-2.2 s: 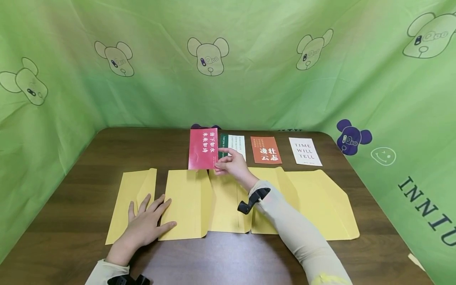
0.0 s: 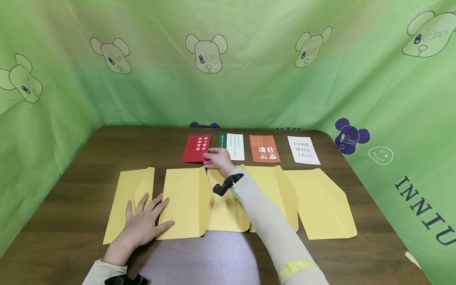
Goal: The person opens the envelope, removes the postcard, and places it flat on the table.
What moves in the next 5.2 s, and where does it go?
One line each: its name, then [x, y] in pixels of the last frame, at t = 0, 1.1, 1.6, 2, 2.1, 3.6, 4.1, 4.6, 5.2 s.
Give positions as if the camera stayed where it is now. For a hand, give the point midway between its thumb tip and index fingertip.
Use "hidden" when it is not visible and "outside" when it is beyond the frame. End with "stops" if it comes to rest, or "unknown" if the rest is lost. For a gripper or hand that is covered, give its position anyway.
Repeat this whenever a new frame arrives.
left hand: [184, 210] [184, 210] [183, 210] [175, 203] [168, 202] unknown
right hand: [217, 151] [221, 147] [215, 148] [199, 160] [193, 167] [151, 230] [158, 230] [172, 229] [171, 228]

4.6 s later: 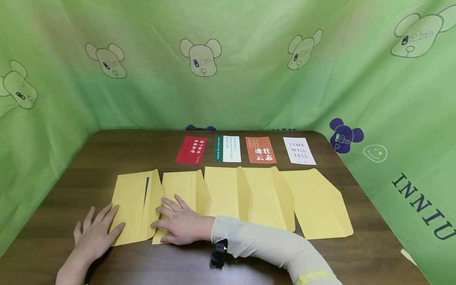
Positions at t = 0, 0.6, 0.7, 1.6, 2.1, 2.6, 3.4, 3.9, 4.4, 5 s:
right hand: [169, 232] [168, 231] [168, 230] [168, 205] [164, 199] [161, 199] [162, 200] [163, 200] [164, 200] [162, 197]

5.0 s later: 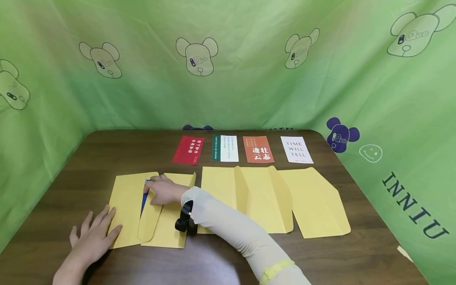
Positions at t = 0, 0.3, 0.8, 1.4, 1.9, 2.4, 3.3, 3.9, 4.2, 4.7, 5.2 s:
right hand: [160, 197] [157, 190] [156, 178] [162, 181] [156, 195] [154, 198] [157, 196] [158, 198] [157, 199] [156, 198] [160, 196]

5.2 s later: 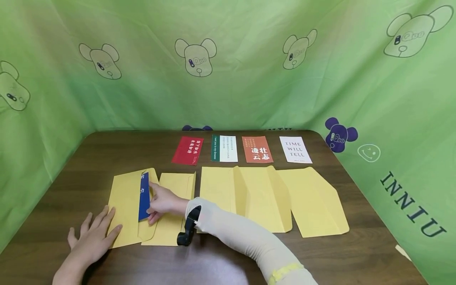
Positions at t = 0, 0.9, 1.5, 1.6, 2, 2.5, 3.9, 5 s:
blue postcard: [144, 198] [149, 199] [153, 199] [153, 199] [158, 200] [162, 199] [165, 196] [157, 185]
right hand: [159, 196] [171, 194] [178, 195] [179, 195] [184, 195] [189, 194] [194, 191] [188, 183]

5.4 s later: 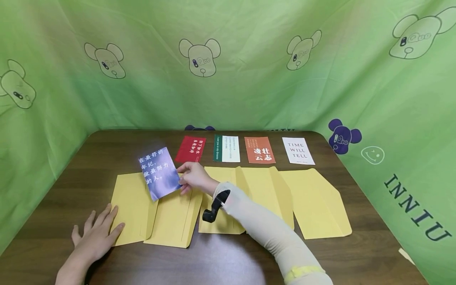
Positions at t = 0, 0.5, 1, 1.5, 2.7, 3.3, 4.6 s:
blue postcard: [160, 174] [159, 164] [155, 159] [152, 152] [160, 153] stops
right hand: [189, 178] [186, 171] [181, 168] [177, 161] [182, 159] stops

